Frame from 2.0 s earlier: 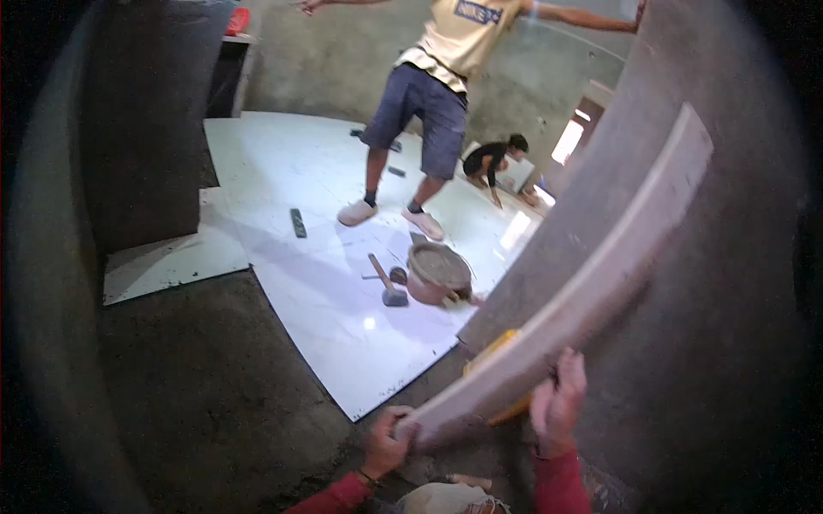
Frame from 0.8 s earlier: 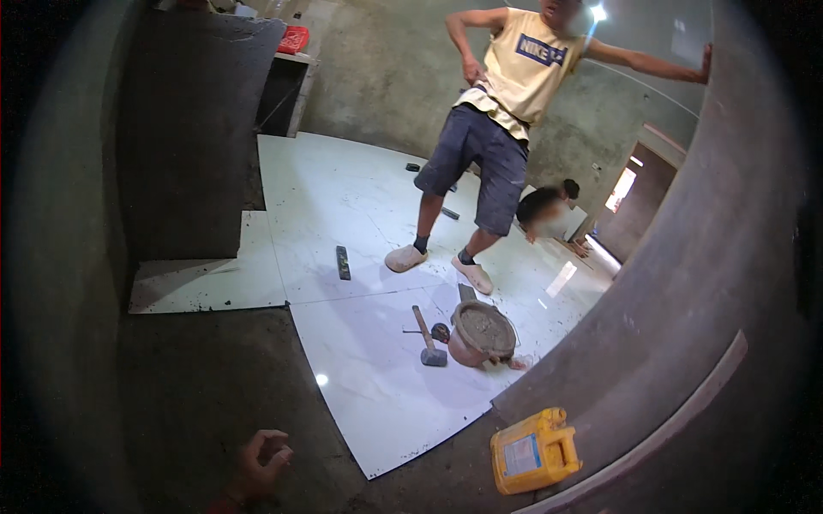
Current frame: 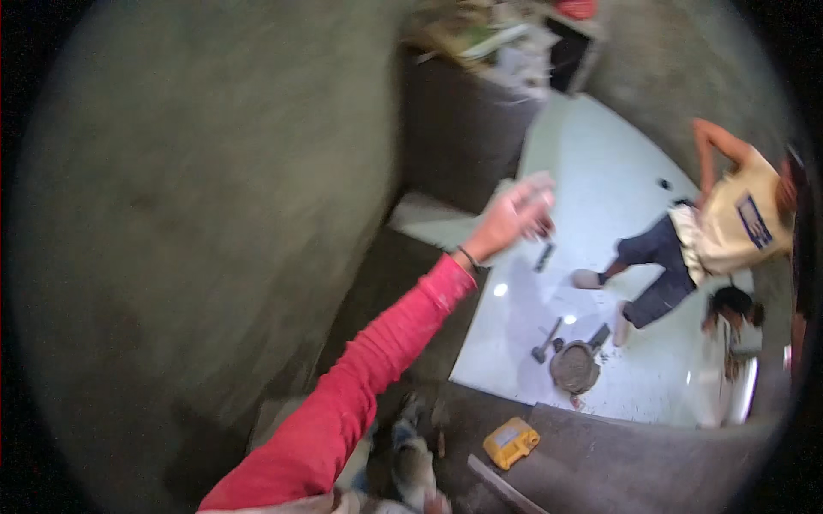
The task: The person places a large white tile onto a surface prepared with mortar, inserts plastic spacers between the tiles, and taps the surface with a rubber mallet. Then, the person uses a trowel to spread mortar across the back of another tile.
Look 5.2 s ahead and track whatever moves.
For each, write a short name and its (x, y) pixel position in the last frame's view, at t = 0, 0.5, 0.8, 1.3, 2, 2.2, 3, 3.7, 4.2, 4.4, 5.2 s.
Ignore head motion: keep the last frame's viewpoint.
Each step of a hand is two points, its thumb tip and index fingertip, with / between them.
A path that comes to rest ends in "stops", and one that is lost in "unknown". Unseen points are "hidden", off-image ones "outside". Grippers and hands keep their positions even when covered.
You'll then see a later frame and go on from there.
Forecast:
large white tile: hidden (271, 446) (271, 446) (275, 444) (273, 442) (270, 446) (285, 444) (273, 444) (286, 447) (296, 451) (285, 454)
left hand: (547, 198)/(547, 185) (346, 483)/(346, 474) (280, 457)/(251, 449) (279, 456)/(252, 448) (283, 458)/(256, 449) (284, 458)/(257, 450) (271, 461)/(261, 460) (235, 442)/(229, 440) (265, 459)/(259, 456) (283, 451)/(274, 445) (282, 432)/(271, 417)
right hand: (424, 480)/(433, 483) (493, 436)/(492, 437) (451, 443)/(454, 446) (341, 491)/(344, 487) (345, 483)/(351, 481) (343, 487)/(349, 486) (306, 486)/(311, 485) outside outside (344, 492)/(341, 495) (319, 492)/(315, 492)

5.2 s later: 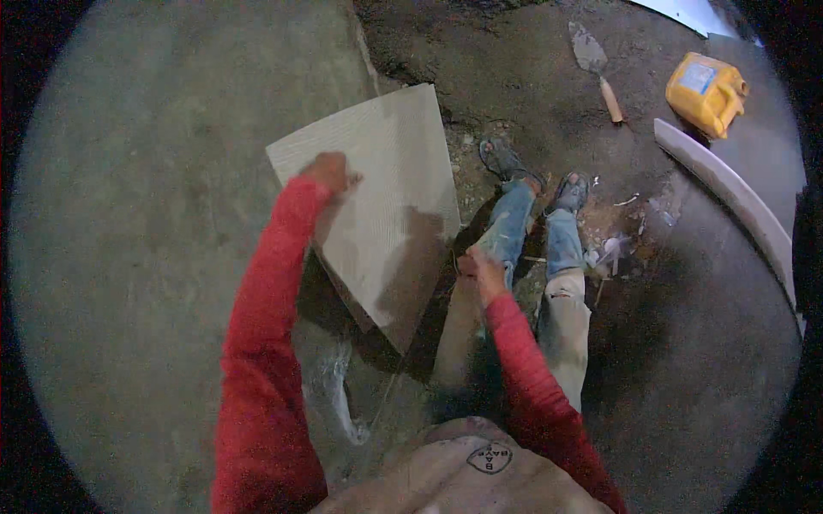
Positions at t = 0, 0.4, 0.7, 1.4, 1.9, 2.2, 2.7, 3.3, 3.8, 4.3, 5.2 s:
large white tile: (383, 212) (425, 264) (452, 270) (388, 287) (427, 26) hidden hidden hidden hidden hidden outside
left hand: (360, 178)/(338, 168) (396, 348)/(387, 327) (424, 368)/(416, 353) (359, 429)/(353, 410) (329, 297)/(325, 281) (289, 208)/(275, 180) (220, 155)/(214, 126) unknown
right hand: (470, 248)/(467, 251) (455, 181)/(479, 188) (463, 228)/(477, 220) outside/(457, 45) unknown

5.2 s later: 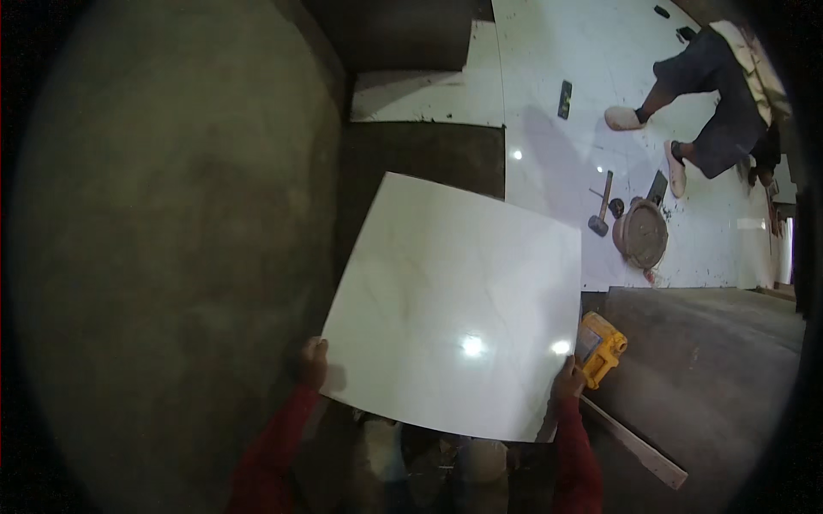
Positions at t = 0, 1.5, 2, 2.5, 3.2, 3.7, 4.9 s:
large white tile: (453, 308) (411, 197) (410, 197) (413, 195) (420, 190) stops
left hand: (325, 345)/(329, 346) (314, 239)/(311, 238) (317, 246)/(315, 244) (346, 269)/(338, 269) (352, 271)/(354, 267) (353, 272)/(351, 267) (394, 277)/(395, 277)
right hand: (572, 356)/(563, 373) (505, 224)/(500, 235) (503, 226)/(499, 233) (507, 214)/(506, 220) (510, 216)/(511, 225) (503, 217)/(505, 221) (506, 195)/(510, 196)

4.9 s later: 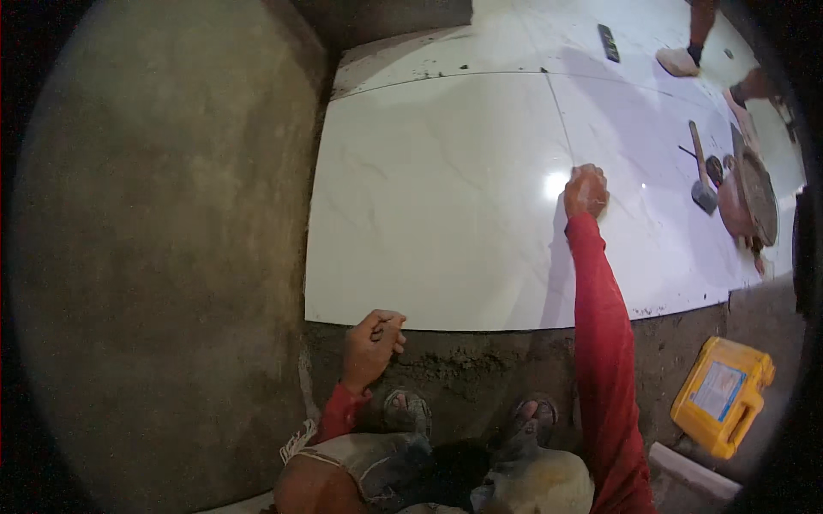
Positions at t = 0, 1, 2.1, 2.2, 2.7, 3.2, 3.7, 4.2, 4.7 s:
rubber mallet: (702, 180) (702, 180) (702, 180) (702, 180) (702, 180) (703, 177) (670, 193) (742, 151) (465, 309)
clear plastic film: hidden (430, 238) (582, 389) (578, 397) outside hidden hidden hidden (635, 475)
left hand: (397, 321)/(401, 321) (437, 265)/(433, 253) (516, 418)/(520, 403) (516, 425)/(521, 409) (433, 312)/(424, 256) (453, 335)/(445, 274) (447, 330)/(439, 272) (453, 328)/(447, 272) (445, 327)/(431, 265)
right hand: (576, 172)/(581, 174) (385, 306)/(390, 290) (543, 415)/(555, 396) (538, 418)/(546, 405) outside (693, 211)/(707, 189) (661, 212)/(677, 195) (771, 175)/(749, 142) (484, 331)/(498, 308)

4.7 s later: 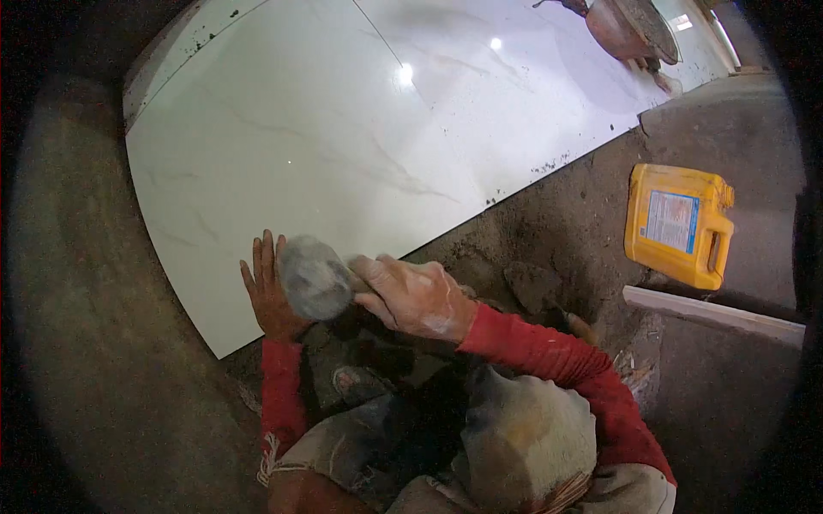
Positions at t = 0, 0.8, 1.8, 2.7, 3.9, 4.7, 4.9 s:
rubber mallet: (328, 279) (290, 231) (243, 213) (329, 302) (293, 284) (256, 261) (219, 244)
left hand: (337, 289)/(284, 238) (305, 306)/(232, 259) (236, 262)/(201, 251) (256, 292)/(227, 264) (228, 291)/(204, 275) (239, 291)/(209, 276) (237, 290)/(205, 275)
right hand: (366, 288)/(367, 254) (361, 262)/(347, 235) (324, 223)/(328, 211) (362, 330)/(370, 312) (339, 316)/(342, 294) (315, 302)/(327, 281) (285, 284)/(302, 274)

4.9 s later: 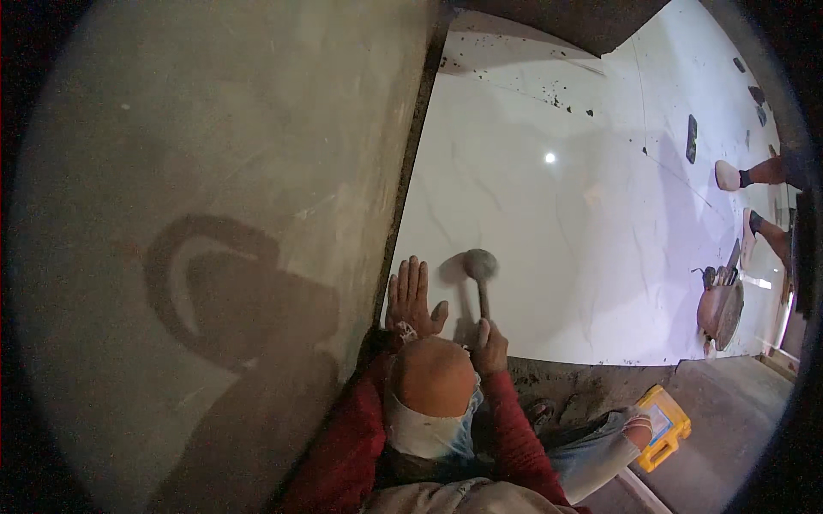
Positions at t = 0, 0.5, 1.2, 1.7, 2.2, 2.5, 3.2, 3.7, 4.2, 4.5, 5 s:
rubber mallet: (481, 276) (480, 279) (510, 260) (487, 330) (496, 349) (497, 355) (483, 316) (489, 307) (513, 353) (541, 364) (585, 357)
left hand: (442, 300)/(420, 266) (442, 295)/(422, 262) (443, 296)/(420, 262) (443, 298)/(422, 264) (449, 313)/(442, 276) (444, 310)/(441, 274) (439, 295)/(443, 262) (467, 304)/(481, 273) (505, 268)/(511, 227) (507, 266)/(507, 223) (481, 120)/(455, 83)
right hand: (484, 327)/(486, 322) (479, 316)/(477, 310) (489, 298)/(485, 295) (484, 351)/(479, 346) (488, 370)/(494, 358) (492, 358)/(493, 352) (494, 362)/(500, 356) (494, 357)/(498, 357) (502, 361)/(510, 351) (515, 368)/(518, 357) (548, 365)/(544, 359)

